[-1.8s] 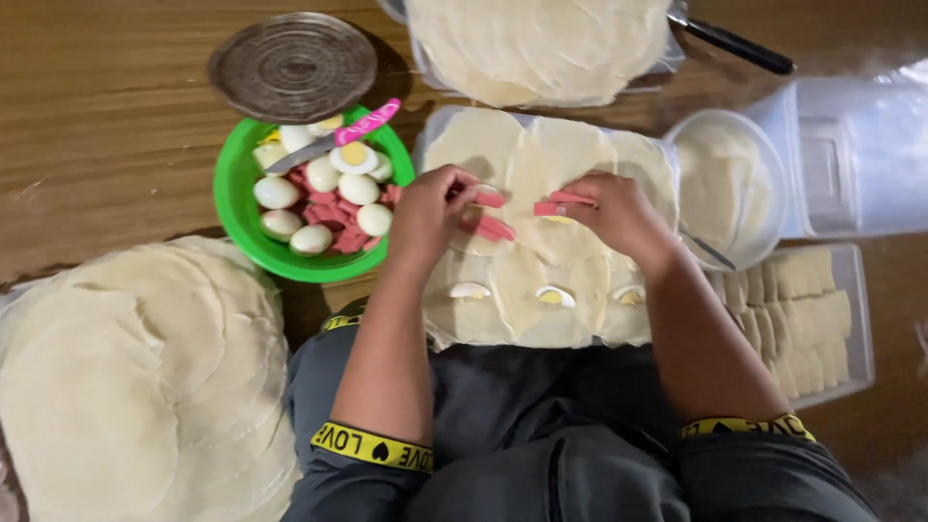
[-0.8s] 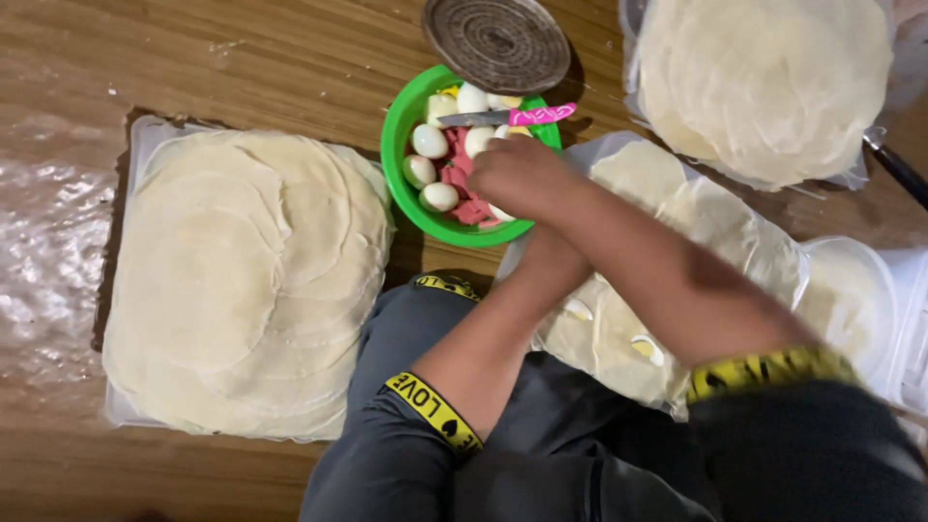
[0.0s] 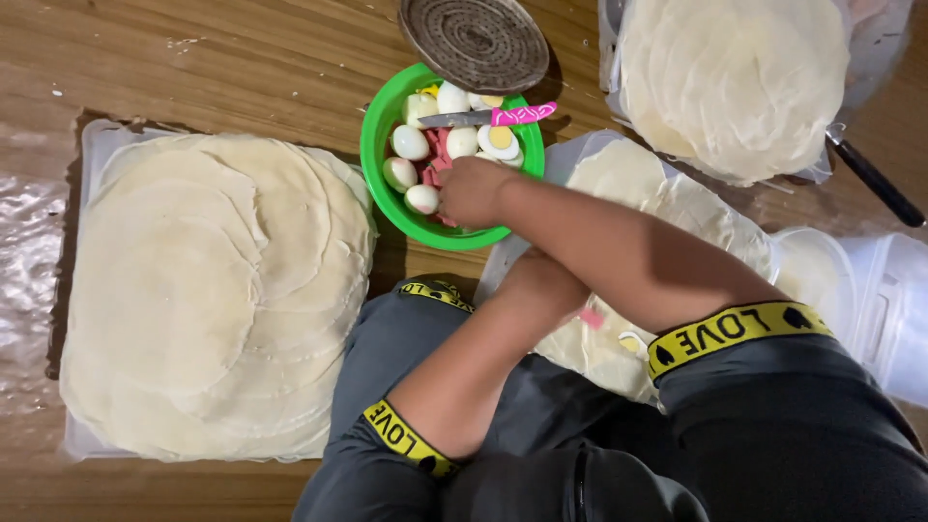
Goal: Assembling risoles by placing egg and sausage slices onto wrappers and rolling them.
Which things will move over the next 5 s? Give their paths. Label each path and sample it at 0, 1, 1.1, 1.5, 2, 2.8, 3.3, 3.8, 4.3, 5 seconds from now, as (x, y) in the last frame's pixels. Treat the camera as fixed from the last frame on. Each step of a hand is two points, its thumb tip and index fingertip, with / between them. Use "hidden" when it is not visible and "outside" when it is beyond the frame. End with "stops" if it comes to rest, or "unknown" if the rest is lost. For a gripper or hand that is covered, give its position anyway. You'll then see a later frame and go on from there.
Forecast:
metal spoon: (818, 352) (818, 352) (818, 352) (818, 352) (818, 352) (775, 311) (776, 348) (834, 345) (810, 335) (793, 328)
pink sausage strip: (589, 316) (622, 325) stops
pink sausage strip: hidden (709, 230) (752, 276) (696, 369) (701, 360) stops
pink sausage strip: hidden (699, 249) (723, 303) (692, 389) (758, 381) stops
left hand: (577, 269)/(577, 271) (626, 268)/(613, 251) (636, 263)/(646, 239) (646, 267)/(650, 263) (520, 139)/(513, 140) (521, 198)/(514, 182) (710, 319)/(718, 297) (743, 283)/(734, 257) (653, 182)/(645, 168) (640, 177)/(630, 164)
right hand: (457, 206)/(464, 209) (699, 215)/(702, 207) (730, 290)/(728, 279) (684, 375)/(677, 360) (744, 371)/(753, 361) (765, 315)/(756, 317) (763, 360)/(754, 353) (794, 360)/(792, 352) (803, 335)/(802, 339) (765, 346)/(764, 337)

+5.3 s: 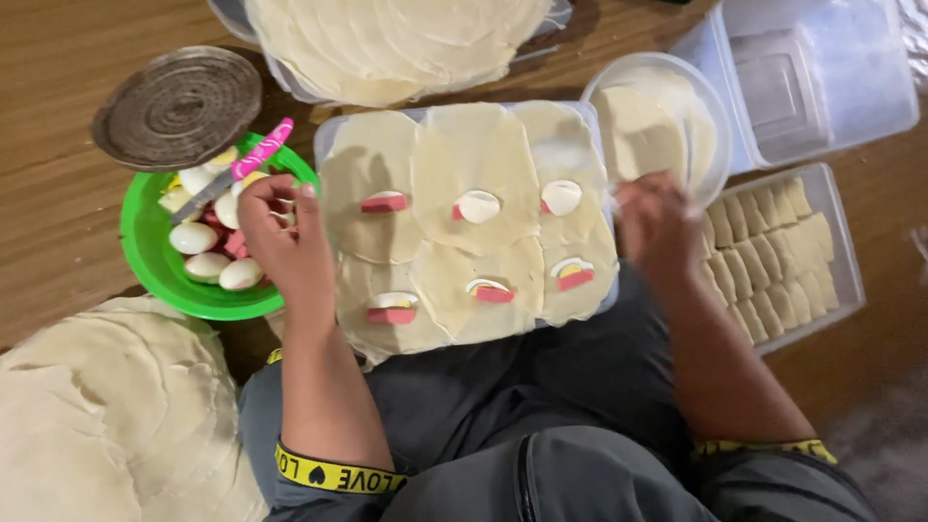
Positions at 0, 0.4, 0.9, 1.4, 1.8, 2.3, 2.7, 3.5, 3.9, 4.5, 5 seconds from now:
metal spoon: (597, 177) (664, 201) (632, 230) (650, 197) (663, 197) (623, 255) (680, 172) (667, 174) (421, 203) (650, 174) (657, 205)
left hand: (309, 185)/(292, 180) (323, 187)/(308, 182) (305, 179)/(290, 175) (297, 182)/(285, 180) (296, 179)/(286, 180) (295, 184)/(290, 182) (303, 179)/(296, 179) (312, 179)/(313, 180) (294, 194)/(287, 192) (293, 182)/(287, 181) (301, 181)/(291, 180)
right hand: (622, 203)/(619, 200) (704, 214)/(701, 207) (663, 252)/(656, 247) (676, 218)/(695, 237) (692, 195)/(685, 196) (660, 276)/(657, 271) (720, 190)/(701, 179) (697, 191)/(695, 191) (460, 217)/(455, 217) (680, 176)/(675, 179) (681, 224)/(677, 221)

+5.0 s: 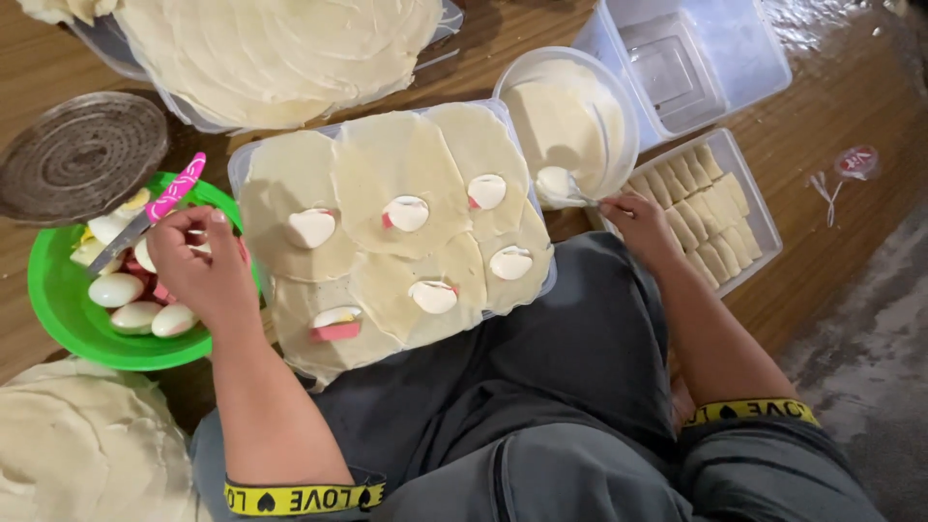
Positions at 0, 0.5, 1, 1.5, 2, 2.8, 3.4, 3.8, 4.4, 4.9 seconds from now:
metal spoon: (583, 194) (379, 314) (583, 153) (587, 184) (476, 202) (502, 181) (531, 189) (580, 144) (576, 200) (576, 200)
left hand: (217, 217)/(205, 216) (206, 225)/(199, 226) (212, 220)/(204, 216) (208, 211)/(202, 209) (219, 214)/(213, 216) (309, 225)/(290, 219) (392, 249)/(378, 246) (390, 252)/(378, 248) (377, 222)/(367, 235) (350, 216)/(340, 221)
right hand: (606, 210)/(603, 207) (425, 318)/(416, 310) (619, 167)/(616, 167) (620, 189)/(619, 180) (509, 218)/(503, 212) (536, 194)/(524, 195) (560, 209)/(559, 206) (606, 168)/(601, 168) (437, 235)/(443, 236) (392, 233)/(384, 218)

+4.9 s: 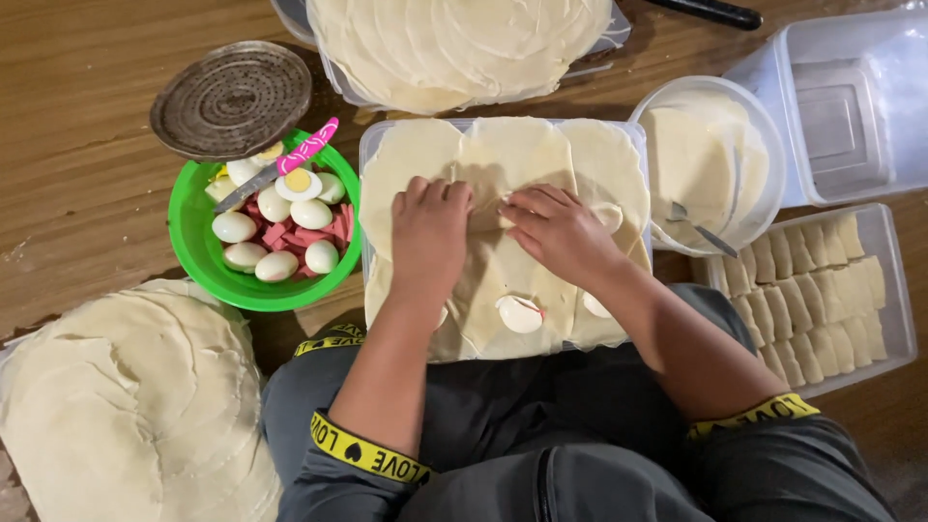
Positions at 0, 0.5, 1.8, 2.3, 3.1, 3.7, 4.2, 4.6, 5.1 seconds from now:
thin round risole wrapper: (513, 177) (512, 182) (517, 174) (518, 172) (517, 177) (510, 179) (510, 173) (517, 161) (513, 151)
left hand: (475, 204)/(464, 207) (459, 218)/(466, 218) (534, 248)/(534, 205) (503, 227)/(509, 191) (516, 218)/(504, 195) (500, 227)/(505, 189) (505, 181)/(491, 162) (495, 163)/(490, 150) (496, 167)/(487, 150)
right hand: (511, 229)/(507, 212) (576, 221)/(570, 204) (547, 165)/(547, 165) (536, 208)/(538, 191) (544, 162)/(543, 155) (537, 158)/(543, 153) (534, 181)/(536, 174) (550, 166)/(552, 158) (534, 175)/(533, 152)

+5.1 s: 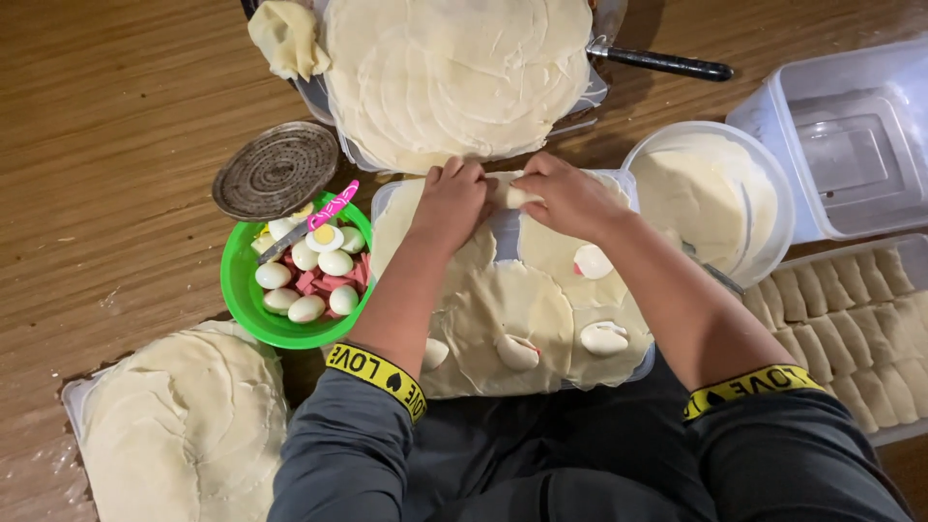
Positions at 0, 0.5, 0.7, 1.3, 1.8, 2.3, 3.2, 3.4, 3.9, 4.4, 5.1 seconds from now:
thin round risole wrapper: (510, 193) (513, 175) (518, 169) (587, 357) (632, 451) (797, 444) (737, 306) hidden hidden hidden hidden
left hand: (491, 210)/(482, 195) (487, 181)/(499, 168) (491, 184)/(503, 157) (488, 320)/(575, 280) (509, 428)/(616, 371) outside (486, 424)/(474, 403) (508, 419)/(490, 393) (500, 394)/(491, 390) (491, 348)/(481, 345) (477, 393)/(456, 398)
right hand: (527, 214)/(525, 193) (531, 182)/(533, 175) (535, 186)/(528, 154) (625, 459)/(622, 303) outside/(650, 444) (852, 440)/(805, 405) (751, 305)/(753, 297) (760, 293)/(767, 281) (544, 401)/(551, 397) (515, 378)/(506, 357) (501, 389)/(490, 360)

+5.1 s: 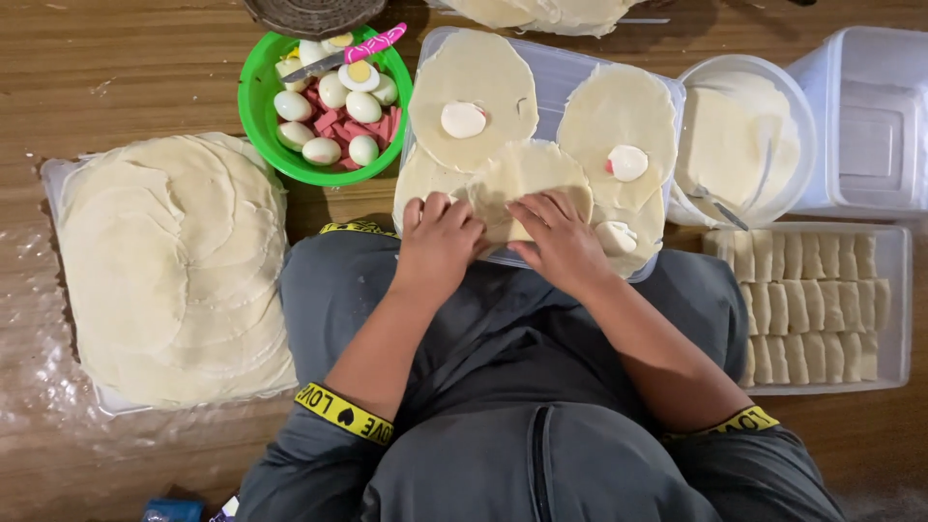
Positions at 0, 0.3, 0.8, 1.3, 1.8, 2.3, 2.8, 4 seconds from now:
thin round risole wrapper: (525, 193) (535, 190) (542, 194) (536, 193) (526, 196) (534, 194) (537, 192) (548, 164)
left hand: (491, 235)/(471, 232) (489, 223)/(488, 230) (528, 248)/(531, 242) (527, 247)/(528, 229) (544, 273)/(540, 237) (526, 243)/(527, 218) (531, 215)/(518, 212) (522, 162)/(517, 146)
right hand: (511, 244)/(511, 210) (544, 230)/(531, 214) (582, 215)/(593, 214) (552, 221)/(553, 223) (543, 200)/(549, 198) (539, 252)/(548, 221) (551, 228)/(561, 210) (573, 174)/(567, 151)

